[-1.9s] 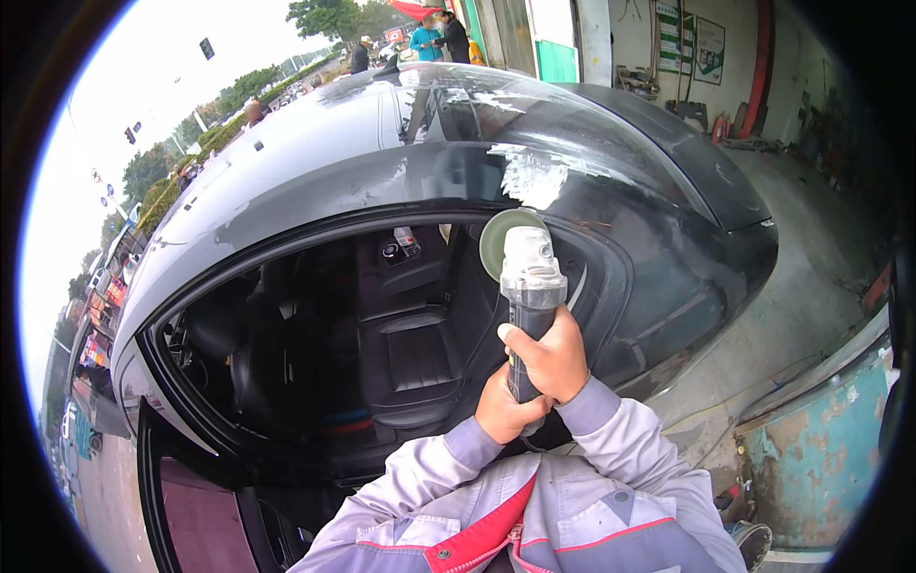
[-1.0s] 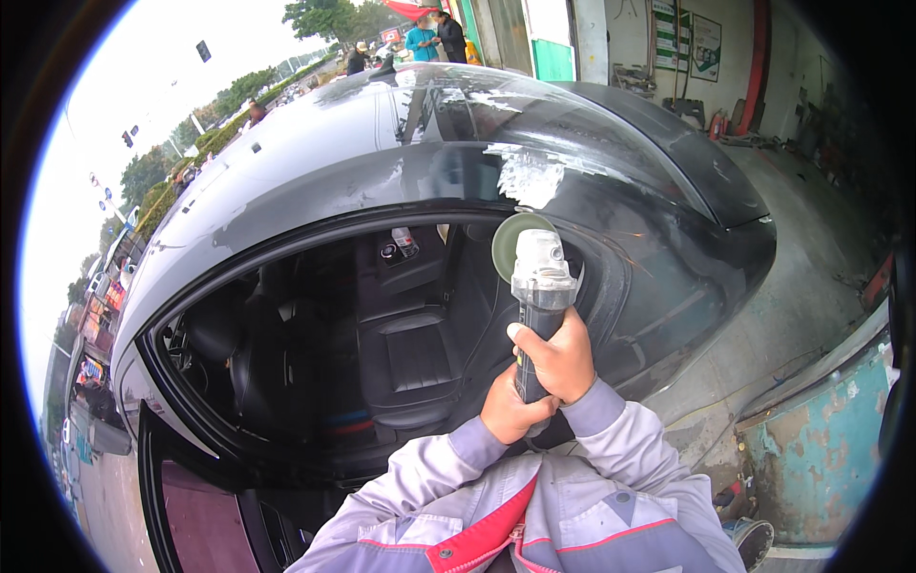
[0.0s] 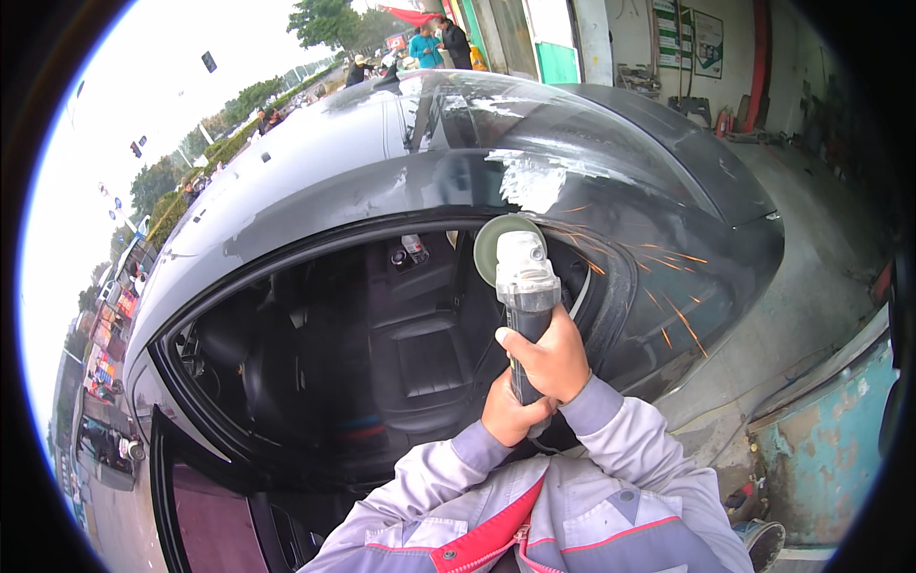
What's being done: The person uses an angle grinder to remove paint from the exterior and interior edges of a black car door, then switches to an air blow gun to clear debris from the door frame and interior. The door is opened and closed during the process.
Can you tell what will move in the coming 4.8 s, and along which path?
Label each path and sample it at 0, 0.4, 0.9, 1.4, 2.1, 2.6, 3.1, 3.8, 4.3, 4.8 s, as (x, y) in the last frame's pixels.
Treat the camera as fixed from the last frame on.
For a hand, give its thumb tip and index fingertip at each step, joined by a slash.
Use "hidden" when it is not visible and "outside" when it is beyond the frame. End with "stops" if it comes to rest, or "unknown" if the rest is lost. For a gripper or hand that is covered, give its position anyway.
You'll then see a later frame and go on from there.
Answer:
angle grinder with green disc: (528, 297) (559, 300) (539, 296) (541, 295) (557, 297) (561, 298) (554, 293) (568, 294) (546, 309) (531, 303)
left hand: (551, 400)/(550, 374) (571, 406)/(568, 382) (556, 403)/(556, 377) (556, 398)/(555, 373) (571, 399)/(568, 373) (572, 400)/(572, 377) (566, 397)/(565, 369) (578, 398)/(576, 374) (561, 409)/(557, 388) (544, 396)/(541, 382)
right hand: (506, 334)/(522, 299) (534, 335)/(547, 314) (516, 332)/(530, 311) (520, 327)/(536, 308) (535, 331)/(549, 304) (539, 330)/(552, 306) (532, 328)/(545, 303) (545, 327)/(558, 306) (525, 340)/(539, 327) (505, 336)/(517, 320)

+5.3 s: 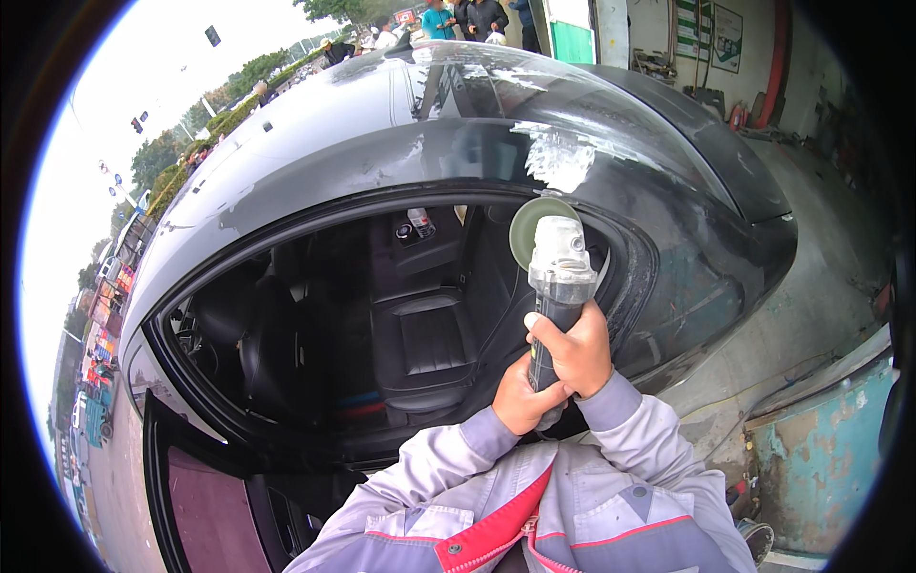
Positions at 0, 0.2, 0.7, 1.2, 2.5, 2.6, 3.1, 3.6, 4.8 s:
angle grinder with green disc: (561, 284) (551, 277) (546, 278) (549, 278) (566, 283) (566, 284) (576, 281) (583, 271) (585, 255)
left hand: (568, 385)/(565, 368) (564, 380)/(559, 365) (561, 382)/(558, 362) (566, 382)/(562, 364) (580, 385)/(575, 370) (581, 385)/(576, 371) (585, 386)/(581, 370) (592, 375)/(586, 359) (585, 358)/(585, 346)
right hand: (534, 317)/(546, 302) (526, 312)/(539, 297) (520, 318)/(533, 288) (524, 316)/(537, 285) (542, 320)/(554, 291) (542, 320)/(554, 293) (550, 319)/(560, 290) (559, 304)/(570, 285) (553, 277)/(568, 263)

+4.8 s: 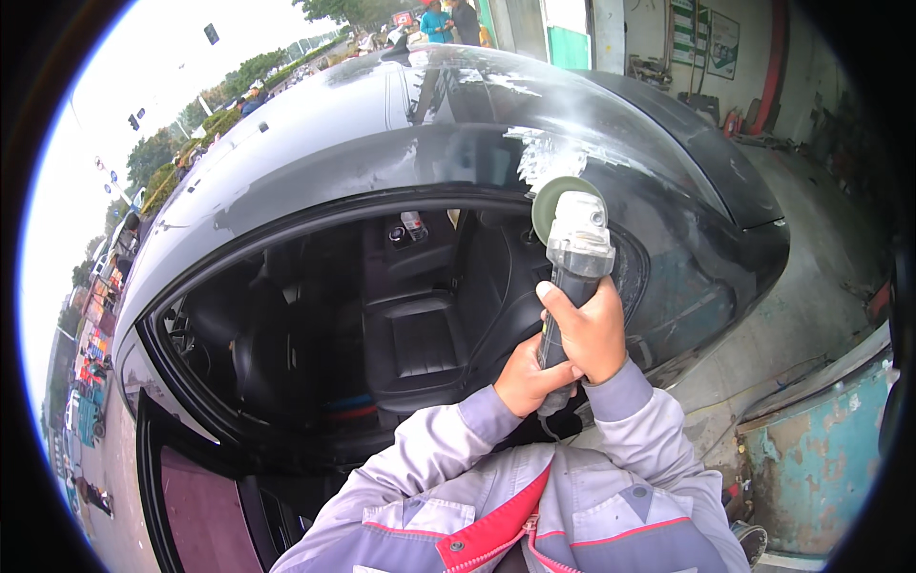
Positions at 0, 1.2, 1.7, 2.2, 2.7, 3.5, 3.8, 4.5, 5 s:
angle grinder with green disc: (578, 264) (599, 265) (600, 264) (610, 268) (635, 254) (608, 322) (564, 323) (529, 312) (531, 310)
left hand: (577, 367)/(576, 355) (600, 367)/(604, 356) (609, 364)/(611, 351) (621, 370)/(622, 357) (636, 350)/(640, 341) (602, 416)/(602, 399) (567, 413)/(566, 398) (538, 399)/(537, 389) (540, 397)/(541, 384)
right hand: (545, 287)/(561, 272) (568, 282)/(587, 273) (571, 282)/(594, 270) (586, 290)/(609, 275) (606, 266)/(623, 259) (583, 350)/(594, 337) (537, 353)/(550, 339) (502, 339)/(514, 325) (504, 337)/(517, 322)

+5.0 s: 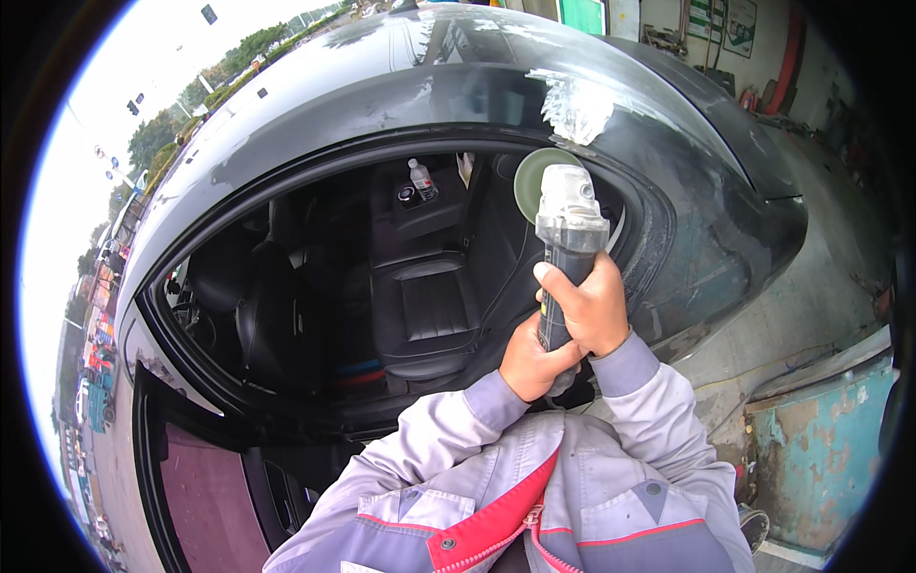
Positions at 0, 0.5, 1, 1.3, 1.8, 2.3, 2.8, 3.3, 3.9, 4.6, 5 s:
angle grinder with green disc: (570, 241) (575, 241) (574, 239) (579, 238) (587, 234) (607, 234) (618, 238) (591, 238) (575, 233) (563, 274) outside
left hand: (580, 347)/(579, 332) (586, 346)/(583, 333) (586, 346)/(583, 330) (591, 345)/(589, 332) (596, 342)/(593, 326) (610, 340)/(608, 324) (620, 343)/(617, 327) (596, 344)/(594, 326) (585, 343)/(583, 325) (569, 372)/(556, 342) outside
right hand: (541, 270)/(554, 254) (547, 270)/(560, 254) (549, 268)/(562, 259) (554, 265)/(567, 255) (562, 262)/(573, 250) (583, 261)/(593, 251) (593, 264)/(602, 252) (564, 263)/(574, 250) (549, 264)/(561, 251) (533, 308)/(538, 297) outside

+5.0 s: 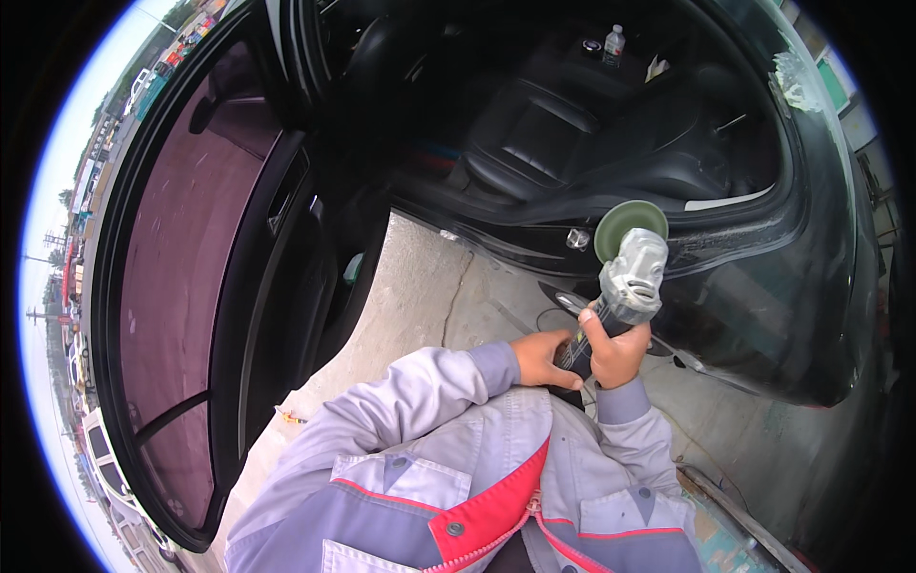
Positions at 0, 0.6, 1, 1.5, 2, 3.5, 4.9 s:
angle grinder with green disc: (624, 297) (478, 346) (488, 273) (501, 209) (466, 204) (456, 188) (454, 189)
left hand: (589, 369)/(586, 340) (364, 417)/(358, 426) (394, 321)/(385, 323) (496, 224)/(495, 231) (463, 217)/(461, 216) (453, 201)/(450, 198) (453, 201)/(447, 199)
right hand: (602, 300)/(615, 284) (458, 360)/(476, 345) (472, 277)/(483, 275) (494, 209)/(499, 213) (459, 201)/(464, 205) (451, 184)/(454, 189) (448, 185)/(452, 190)

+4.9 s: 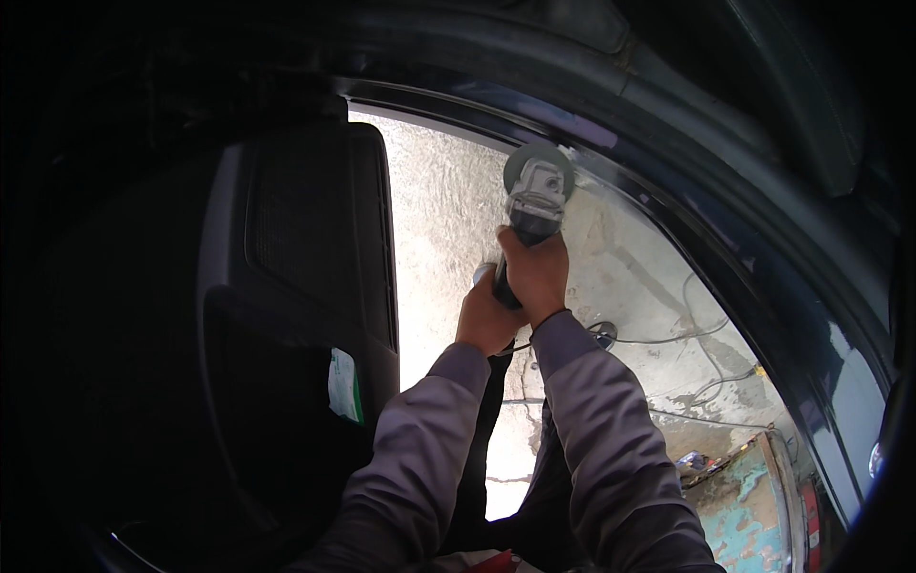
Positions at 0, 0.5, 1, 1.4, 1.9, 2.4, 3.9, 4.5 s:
angle grinder with green disc: (532, 223) (545, 221) (556, 222) (542, 227) (549, 229) (552, 231) (559, 242) (552, 240)
left hand: (536, 312)/(504, 273) (538, 312)/(505, 271) (541, 312)/(526, 279) (549, 309)/(517, 275) (555, 312)/(527, 282) (557, 314)/(527, 279) (563, 328)/(534, 294) (554, 328)/(522, 297)
right hand: (504, 228)/(527, 234) (511, 227)/(529, 236) (522, 227)/(536, 236) (518, 227)/(536, 236) (524, 231)/(542, 236) (526, 233)/(546, 238) (532, 247)/(551, 249) (522, 250)/(541, 254)

